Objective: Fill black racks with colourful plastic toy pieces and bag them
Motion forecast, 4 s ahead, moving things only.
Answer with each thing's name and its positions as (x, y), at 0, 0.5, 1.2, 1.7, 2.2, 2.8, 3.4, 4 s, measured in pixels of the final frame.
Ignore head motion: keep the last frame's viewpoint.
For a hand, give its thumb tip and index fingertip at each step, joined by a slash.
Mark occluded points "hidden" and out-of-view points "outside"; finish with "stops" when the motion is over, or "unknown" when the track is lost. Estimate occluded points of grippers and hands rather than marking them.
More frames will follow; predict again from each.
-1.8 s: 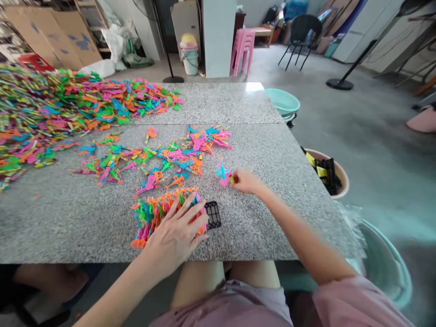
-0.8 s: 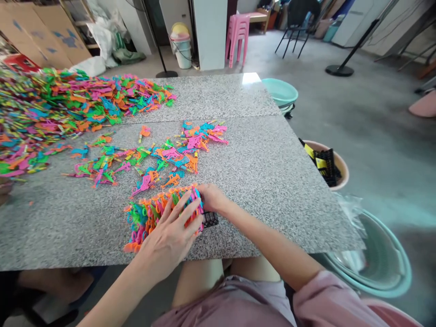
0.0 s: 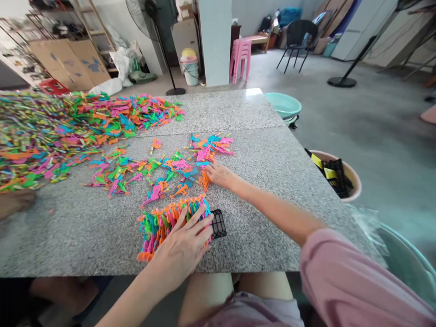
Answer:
orange toy pieces: (204, 179) (268, 179) (223, 222) (210, 231) hidden hidden hidden hidden
blue and pink toy pieces with yellow stems: hidden (241, 186) (241, 186) (241, 186) (229, 190) (221, 211) (209, 206) hidden
left hand: (209, 242)/(215, 234) (207, 242)/(214, 230) (207, 241)/(214, 232) (212, 239)/(217, 225) stops
right hand: (211, 176)/(207, 179) (258, 184)/(260, 185) (219, 236)/(220, 234) (218, 225)/(215, 216) (241, 198)/(233, 196) (213, 213)/(211, 210) (205, 203)/(202, 198) (231, 205)/(230, 204)

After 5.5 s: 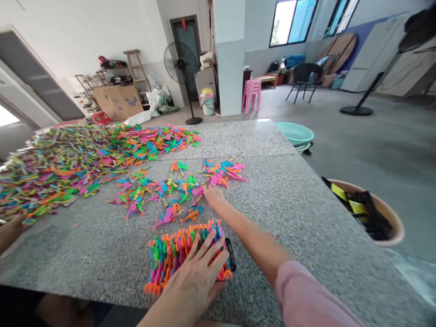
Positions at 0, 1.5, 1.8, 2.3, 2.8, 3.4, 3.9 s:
pink toy pieces: (199, 192) (226, 227) (225, 231) (226, 235) hidden hidden hidden
pink and orange toy pieces: hidden (220, 179) (220, 179) (219, 180) (242, 224) (255, 238) (252, 243)
left hand: (220, 277)/(228, 255) (220, 276)/(229, 254) (225, 278)/(231, 252) (225, 277)/(232, 246) (228, 287)/(235, 254) (227, 287)/(233, 255) (225, 283)/(232, 255)
right hand: (210, 194)/(204, 189) (222, 240)/(217, 233) (224, 240)/(220, 239) (229, 191)/(226, 191) (242, 209)/(236, 211) (246, 260)/(246, 251) (241, 254)/(243, 254)

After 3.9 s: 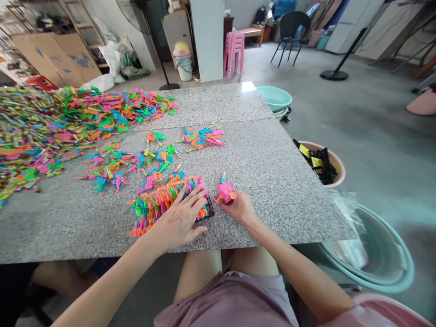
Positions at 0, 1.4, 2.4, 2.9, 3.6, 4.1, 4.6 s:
black plastic rack filled with toys: (172, 209) (172, 209) (171, 207) (209, 213) hidden hidden (236, 202)
clear plastic bag: hidden hidden hidden hidden (349, 223) (366, 227) (366, 289)
pink and orange toy pieces: (225, 192) (229, 170) (206, 190) hidden hidden hidden hidden
left hand: (204, 223)/(209, 202) (199, 224)/(211, 203) (199, 224)/(210, 203) (241, 247)/(254, 239) unknown
right hand: (219, 204)/(221, 204) (225, 181)/(221, 180) (204, 195)/(201, 193) (246, 219)/(242, 218) (340, 244)/(343, 239) (369, 257)/(380, 269) (326, 321)/(322, 296)

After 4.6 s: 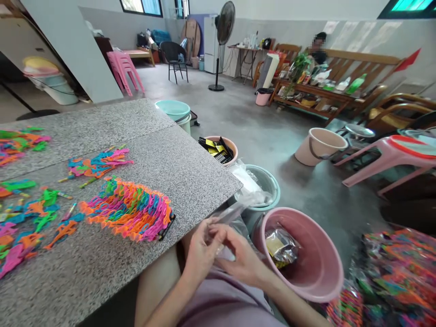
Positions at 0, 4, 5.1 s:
black plastic rack filled with toys: (129, 211) (178, 284) (170, 277)
clear plastic bag: (235, 213) (169, 217) (172, 221)
left hand: (221, 232)/(219, 225) (136, 277)/(145, 267) (140, 298)/(145, 291)
right hand: (221, 250)/(220, 236) (184, 242)/(186, 245) (205, 248)/(199, 252)

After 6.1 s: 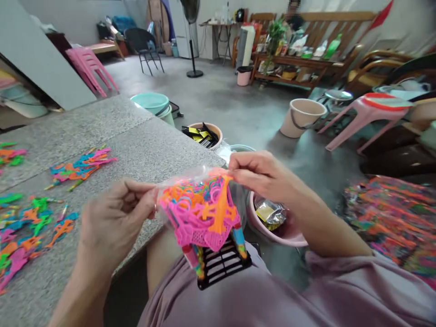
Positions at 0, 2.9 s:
left hand: (159, 194)/(155, 195) (183, 214)/(185, 205)

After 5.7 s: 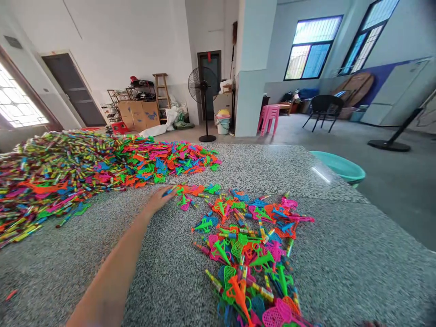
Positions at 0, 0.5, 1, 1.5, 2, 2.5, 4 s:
heap of colourful toy pieces: hidden (244, 259) (251, 260) (263, 261) (267, 260) stops
orange and blue toy pieces: hidden hidden (150, 289) (167, 286) (198, 287) stops

